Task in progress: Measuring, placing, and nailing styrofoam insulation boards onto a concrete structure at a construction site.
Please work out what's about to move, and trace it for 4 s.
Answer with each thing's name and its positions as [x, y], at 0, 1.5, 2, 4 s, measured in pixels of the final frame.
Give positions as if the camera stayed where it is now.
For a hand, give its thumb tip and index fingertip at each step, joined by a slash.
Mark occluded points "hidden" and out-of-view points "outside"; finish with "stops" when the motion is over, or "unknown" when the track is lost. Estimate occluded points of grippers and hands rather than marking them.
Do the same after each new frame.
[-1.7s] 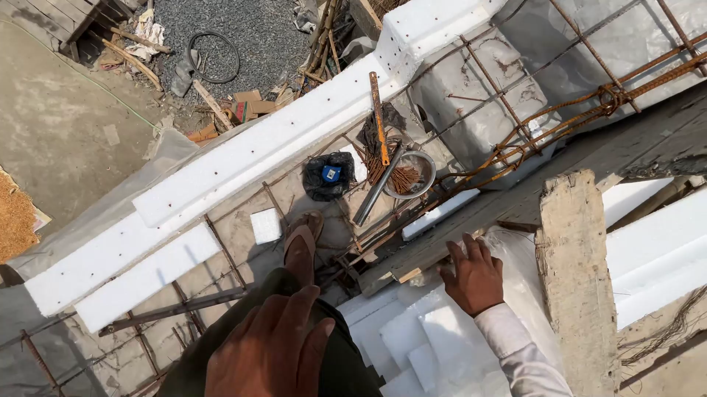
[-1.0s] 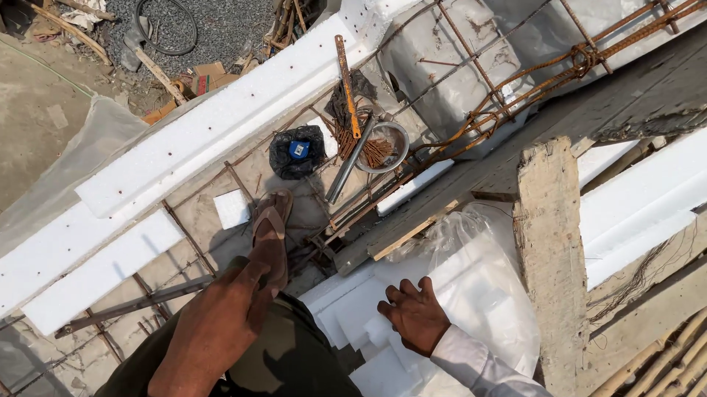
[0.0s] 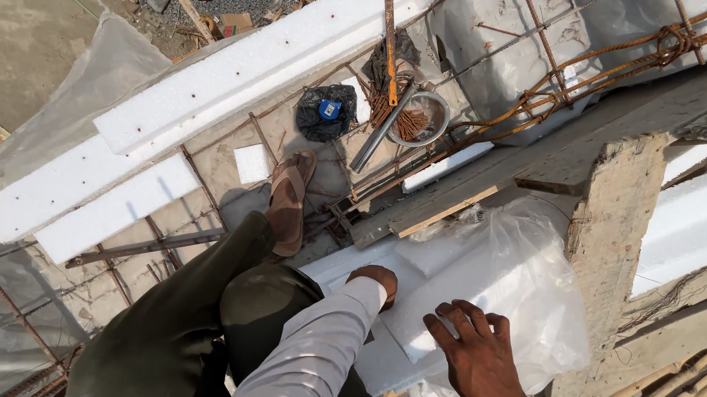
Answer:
long styrofoam strip: [342, 271] [397, 278] [378, 276] hidden
left hand: [382, 302]/[388, 284] [363, 304]/[348, 295] [382, 329]/[368, 286] unknown
right hand: [455, 338]/[430, 315] [468, 365]/[469, 334] [460, 378]/[453, 351] [462, 366]/[448, 326]

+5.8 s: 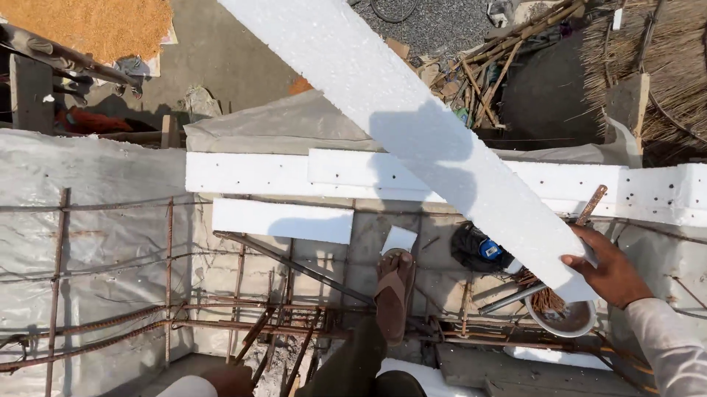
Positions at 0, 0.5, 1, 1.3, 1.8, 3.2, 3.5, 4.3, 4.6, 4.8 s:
long styrofoam strip: [398, 121] [415, 241] [224, 254] [144, 302] [111, 324] [131, 298] stops
short styrofoam board: [282, 221] [282, 221] [282, 221] [282, 221] [282, 221] [229, 130] [230, 135] [235, 138] [258, 135] [251, 142]
left hand: [253, 387]/[245, 380] [267, 368]/[259, 362] [273, 367]/[268, 365] [261, 374]/[258, 369] [246, 321]/[246, 319] [295, 203]/[285, 198] [296, 190]/[284, 185] [284, 156]/[271, 158] [288, 156]/[278, 159] [287, 160]/[279, 164]
right hand: [564, 258]/[571, 227] [550, 283]/[543, 258] [415, 231]/[400, 213] [326, 272]/[310, 254] [271, 288]/[259, 266] [297, 171]/[270, 132] [301, 170]/[274, 136] [306, 172]/[281, 136] [392, 164]/[383, 137] [488, 172]/[484, 150]

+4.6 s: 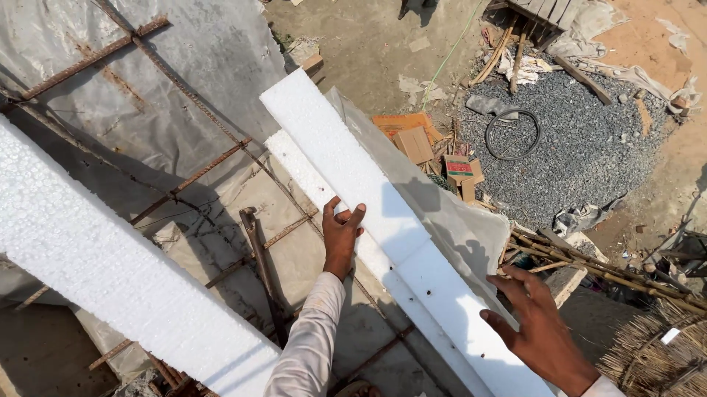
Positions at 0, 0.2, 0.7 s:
short styrofoam board: [345, 165] [326, 166] [287, 228]
left hand: [362, 210]/[341, 200] [356, 212]/[337, 204] [315, 268]/[298, 260]
right hand: [485, 315]/[491, 278] [564, 390]/[561, 357] outside/[559, 371]

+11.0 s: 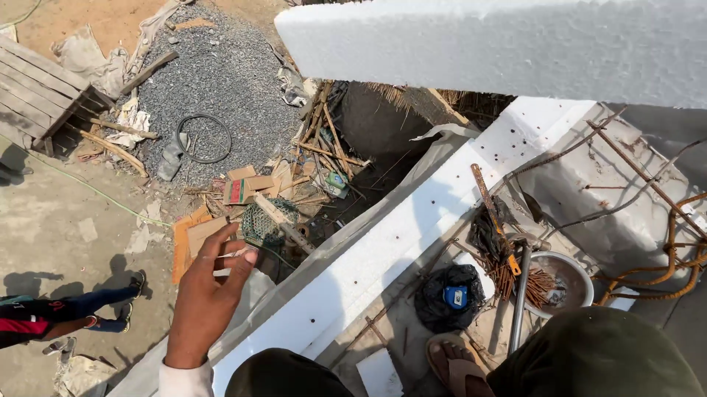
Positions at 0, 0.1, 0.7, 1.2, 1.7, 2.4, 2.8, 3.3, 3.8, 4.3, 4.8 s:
long styrofoam strip: hidden [475, 156] [254, 218] [300, 252] [313, 265] [336, 288] [341, 277] [322, 295] [321, 286] [349, 259] [352, 255]
saw blade with orange handle: [495, 218] [495, 218] [495, 218] [472, 208] [513, 213] [563, 272] [564, 276] [537, 272] [540, 268] [540, 259] [540, 259]
left hand: [252, 255]/[235, 226] [202, 286]/[189, 263] [272, 302]/[249, 276] [206, 339]/[203, 308] unknown

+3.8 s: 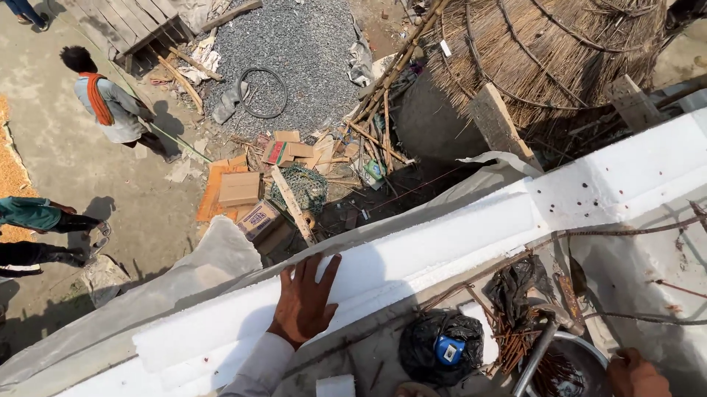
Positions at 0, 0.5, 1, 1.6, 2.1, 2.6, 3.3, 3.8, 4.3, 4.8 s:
long styrofoam strip: [337, 273] [374, 252] [378, 249] [379, 250] [373, 251] [360, 242] [364, 239] [364, 240] stops
saw blade with orange handle: [579, 318] [595, 320] [595, 320] [595, 320] hidden hidden hidden hidden hidden hidden
left hand: [335, 307]/[337, 256] [347, 296]/[344, 238] [349, 295]/[347, 236] [347, 295]/[343, 239] [255, 303]/[236, 266] [194, 335]/[172, 308] [191, 330]/[174, 309] [189, 333]/[166, 310] [229, 336]/[203, 279] [224, 343]/[208, 287]
right hand: [612, 355]/[616, 350] [481, 277]/[490, 250] [447, 235]/[458, 200] [434, 232]/[445, 199] [443, 229]/[450, 191] [449, 211]/[457, 175] [448, 213]/[458, 174] [436, 218]/[444, 181] [432, 225]/[440, 186] [432, 224]/[441, 183]

